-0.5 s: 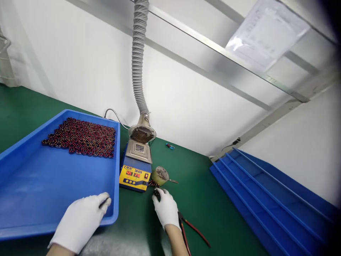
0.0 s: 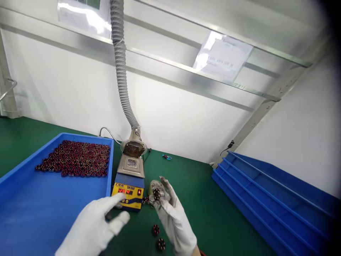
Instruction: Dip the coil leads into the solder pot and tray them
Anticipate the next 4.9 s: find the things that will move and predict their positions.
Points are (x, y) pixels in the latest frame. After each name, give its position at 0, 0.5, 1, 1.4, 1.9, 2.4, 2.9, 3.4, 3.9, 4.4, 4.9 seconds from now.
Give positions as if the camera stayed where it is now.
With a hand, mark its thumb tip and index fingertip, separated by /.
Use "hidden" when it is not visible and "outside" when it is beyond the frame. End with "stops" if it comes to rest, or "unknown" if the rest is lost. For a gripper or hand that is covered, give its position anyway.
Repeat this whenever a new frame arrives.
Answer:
small wire-wound coil: (156, 193) (140, 193) (136, 196) (134, 192) (133, 192) (132, 192) (132, 191) (134, 189) (135, 190) (135, 192) (136, 196)
left hand: (120, 214)/(122, 198) (140, 198)/(138, 187) (135, 198)/(133, 192) (134, 196)/(134, 185) (124, 191)/(127, 182) (123, 198)/(129, 193) (131, 193)/(133, 192) (132, 191)/(134, 189) (134, 198)/(140, 182) (121, 189)/(123, 184) (119, 189)/(120, 185)
right hand: (159, 199)/(157, 185) (147, 193)/(140, 187) (154, 184)/(147, 183) (133, 191)/(134, 184) (137, 187)/(133, 182) (135, 192)/(134, 184) (133, 192)/(133, 184) (133, 189)/(133, 183) (141, 186)/(135, 182) (139, 188)/(135, 183) (138, 190)/(136, 185)

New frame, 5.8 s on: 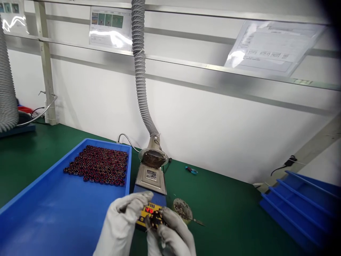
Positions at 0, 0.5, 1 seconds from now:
left hand: (143, 198)/(146, 197) (141, 210)/(139, 202) (139, 202)/(137, 188)
right hand: (154, 224)/(156, 232) (154, 225)/(157, 235) (150, 226)/(154, 239)

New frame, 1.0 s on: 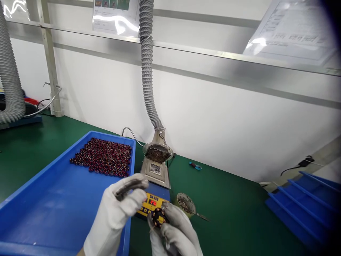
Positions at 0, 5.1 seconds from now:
small wire-wound coil: (158, 217) (146, 174)
right hand: (156, 220)/(161, 234) (146, 173)/(148, 168)

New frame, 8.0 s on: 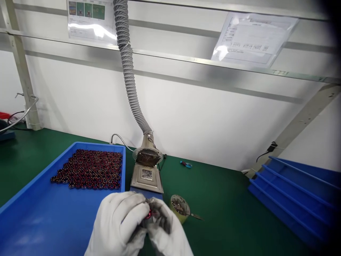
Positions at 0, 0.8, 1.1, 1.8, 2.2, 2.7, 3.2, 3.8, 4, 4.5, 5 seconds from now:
small wire-wound coil: (148, 215) (147, 220) (142, 215) (147, 222) (146, 224) (146, 226) (150, 228) (152, 222) (143, 229) (146, 227) (141, 229)
left hand: (139, 217)/(148, 208) (144, 224)/(146, 215) (135, 214)/(136, 209) (147, 229)/(153, 211) (128, 217)/(133, 211) (119, 218)/(121, 213) (137, 227)/(142, 232) (142, 224)/(140, 201) (145, 214)/(148, 211) (144, 216)/(143, 209) (140, 213)/(140, 203)
right hand: (153, 212)/(151, 201) (144, 224)/(139, 209) (141, 222)/(140, 210) (156, 219)/(147, 209) (155, 224)/(146, 210) (155, 229)/(147, 216) (151, 227)/(152, 217) (150, 226)/(157, 222) (143, 233)/(137, 233) (144, 229)/(149, 233) (141, 233)/(145, 236)

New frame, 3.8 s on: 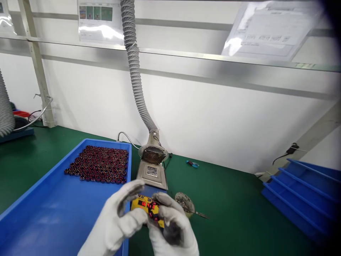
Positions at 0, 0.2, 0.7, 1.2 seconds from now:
small wire-wound coil: (155, 211) (146, 216) (149, 215) (144, 217)
left hand: (145, 212)/(143, 192) (148, 203)/(151, 201) (147, 205)/(147, 199) (144, 202)/(143, 194)
right hand: (153, 215)/(159, 211) (146, 220)/(141, 219) (148, 218)/(152, 220) (145, 222)/(147, 223)

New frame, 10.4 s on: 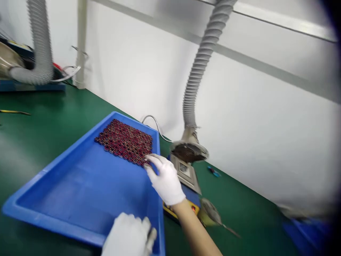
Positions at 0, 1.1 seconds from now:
left hand: (143, 233)/(148, 232) outside
right hand: (147, 164)/(145, 158) outside

